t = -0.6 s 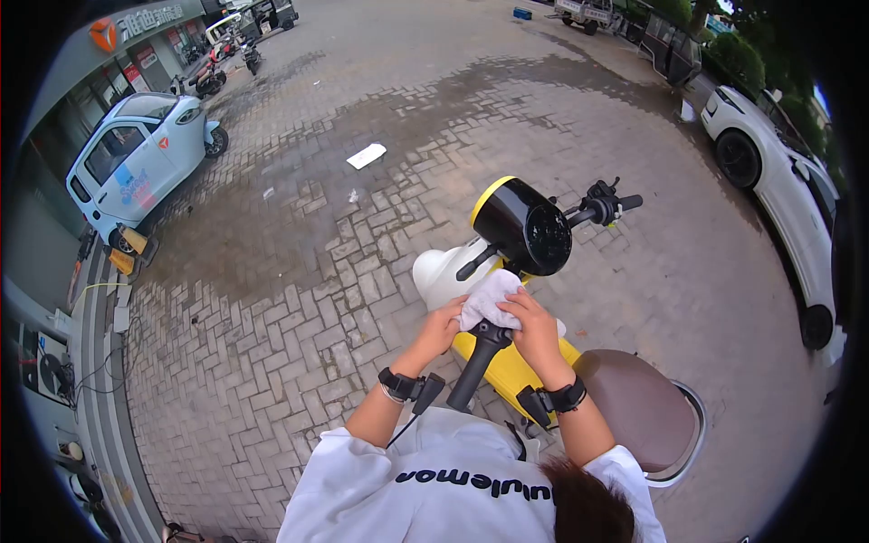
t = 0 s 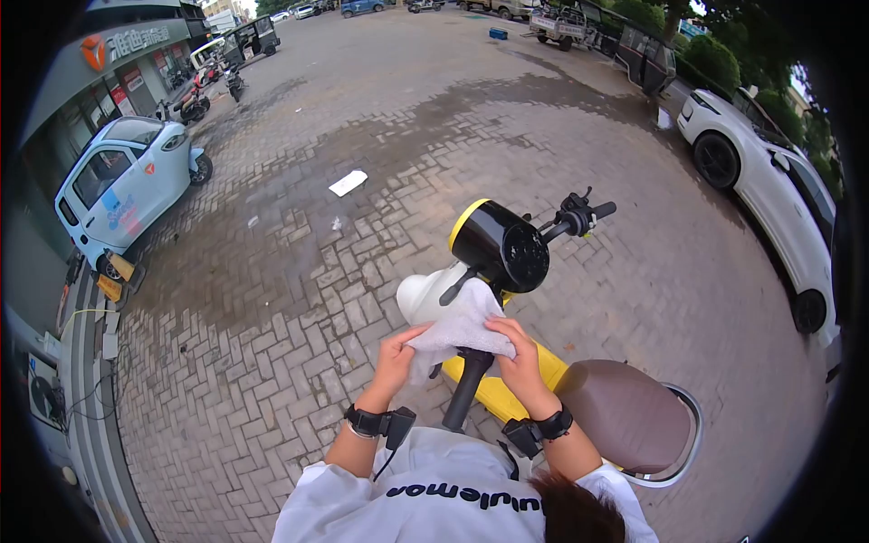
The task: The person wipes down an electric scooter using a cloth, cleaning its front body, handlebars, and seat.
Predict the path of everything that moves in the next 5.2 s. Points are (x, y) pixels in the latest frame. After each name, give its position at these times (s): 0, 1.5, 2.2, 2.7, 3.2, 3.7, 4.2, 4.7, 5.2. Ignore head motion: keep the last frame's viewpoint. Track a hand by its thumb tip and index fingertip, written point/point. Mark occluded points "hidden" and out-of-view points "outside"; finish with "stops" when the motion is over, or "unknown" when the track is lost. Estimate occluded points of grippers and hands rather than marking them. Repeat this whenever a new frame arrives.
white cleaning cloth: (459, 329) (508, 404) (586, 464) (650, 424) (632, 424) (618, 375) (588, 367) (641, 392) (593, 377)
left hand: (416, 353)/(432, 328) (456, 407)/(482, 385) (560, 447)/(563, 438) (617, 426)/(625, 416) (612, 446)/(632, 435) (601, 377)/(606, 371) (569, 364)/(569, 361) (636, 404)/(641, 402) (567, 389)/(565, 379)
right hand: (494, 351)/(486, 326) (534, 404)/(538, 387) (609, 472)/(615, 464) (662, 462)/(670, 451) (629, 456)/(643, 439) (619, 383)/(623, 375) (577, 369)/(578, 369) (646, 415)/(650, 408) (580, 381)/(580, 373)

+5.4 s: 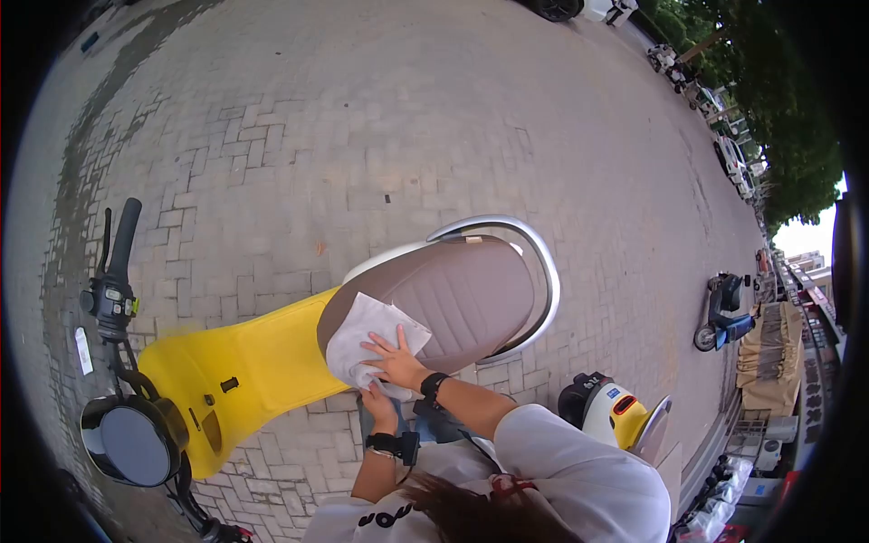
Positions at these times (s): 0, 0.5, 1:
white cleaning cloth: (373, 342) (487, 354) (560, 380)
left hand: (370, 382)/(366, 372) (467, 369)/(470, 364) (555, 377)/(549, 370)
right hand: (373, 379)/(364, 364) (488, 360)/(489, 351) (576, 385)/(568, 382)

